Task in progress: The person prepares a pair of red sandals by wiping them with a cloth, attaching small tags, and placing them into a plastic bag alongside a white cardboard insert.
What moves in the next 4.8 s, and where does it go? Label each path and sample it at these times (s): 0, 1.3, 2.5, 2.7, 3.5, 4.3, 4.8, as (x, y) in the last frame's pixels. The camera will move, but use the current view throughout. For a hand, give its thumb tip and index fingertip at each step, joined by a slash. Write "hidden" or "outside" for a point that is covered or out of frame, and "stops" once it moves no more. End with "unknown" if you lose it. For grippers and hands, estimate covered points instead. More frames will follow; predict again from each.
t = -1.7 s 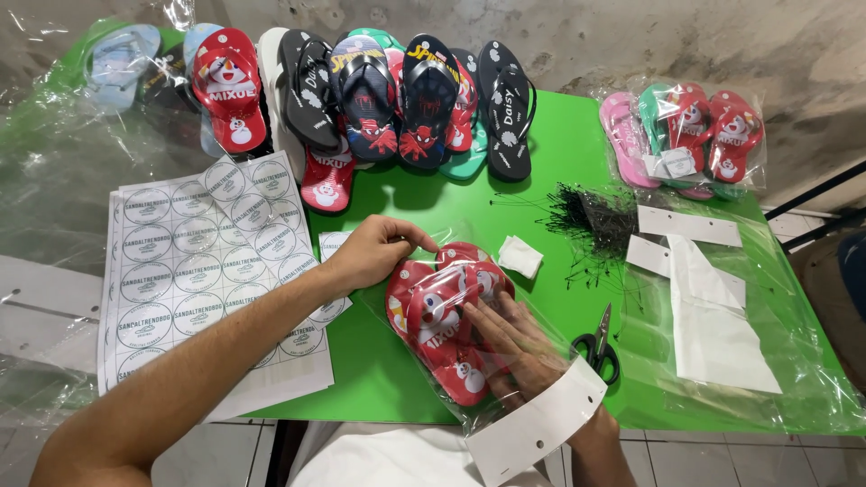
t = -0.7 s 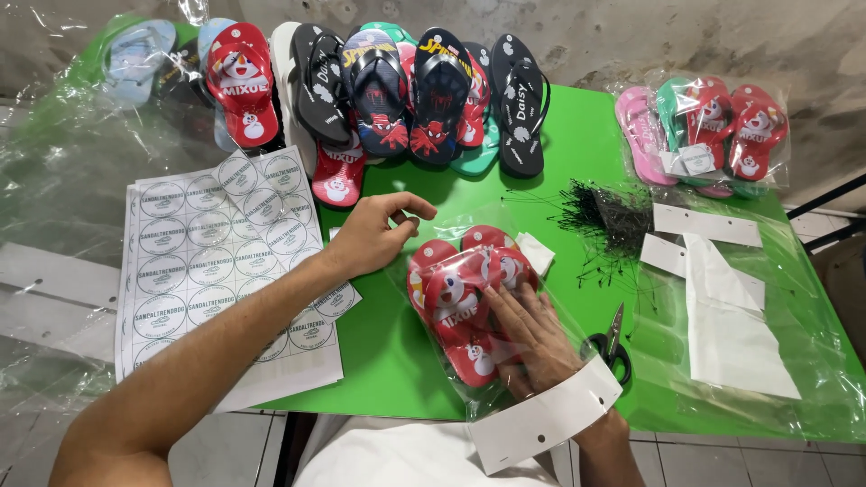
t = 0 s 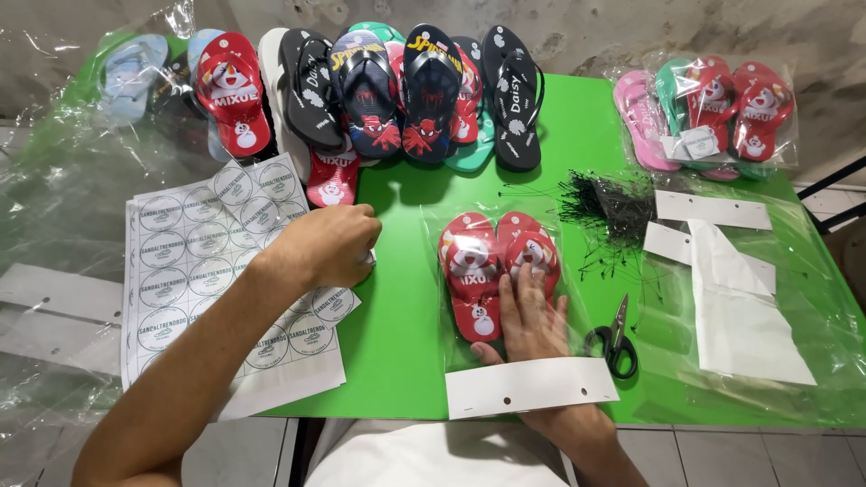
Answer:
pair of red Mixue sandals: (498, 271) (505, 248) stops
clear plastic bag with white header: (509, 308) (518, 277) stops
small white logo label: hidden (473, 317) (480, 403) (480, 389) (472, 311) (472, 292) (473, 284)
left hand: (361, 254)/(359, 254) (465, 350)/(461, 340) (438, 401)/(467, 365) (439, 397)/(464, 343) (454, 404)/(470, 355) stops
right hand: (472, 344)/(504, 273) (528, 403)/(504, 352) (502, 411)/(503, 402) (502, 400)/(503, 394) (467, 365)/(467, 322) (467, 351)/(474, 290) (455, 357)/(462, 296)

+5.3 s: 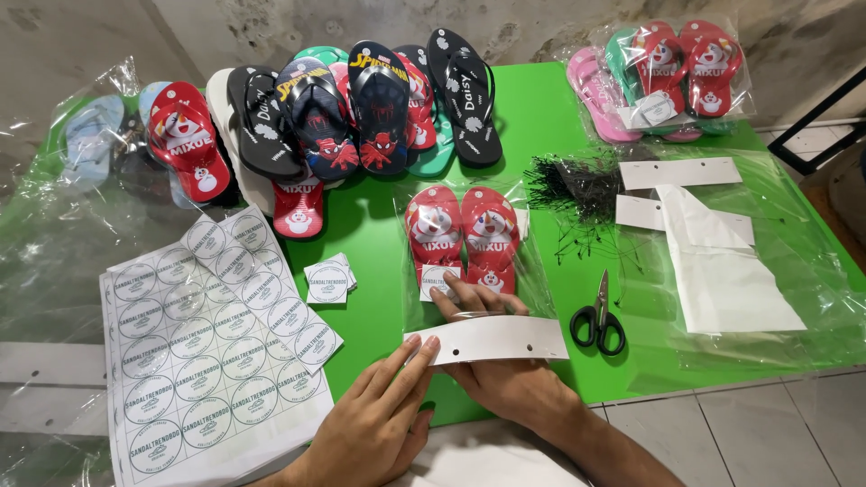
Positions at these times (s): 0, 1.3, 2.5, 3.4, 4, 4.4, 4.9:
pair of red Mixue sandals: (463, 243) (463, 243) (442, 291) (422, 298) (431, 302) (451, 273) (485, 215)
clear plastic bag with white header: (475, 272) (470, 279) (450, 294) (438, 299) (441, 307) (460, 280) (494, 222)
small white logo label: (438, 283) (437, 275) (409, 314) (410, 337) (428, 343) (454, 322) (477, 267)
left hand: (429, 408)/(436, 358) (402, 358)/(391, 326) (374, 347)/(382, 340) (382, 393)/(393, 380) (398, 415)/(407, 402) (418, 400)/(434, 386) (420, 293)/(400, 249)
right hand: (432, 355)/(432, 293) (552, 303)/(557, 283) (519, 342)/(526, 326) (533, 338)/(532, 294) (497, 346)/(476, 345) (510, 331)/(502, 339) (541, 284)/(528, 265)

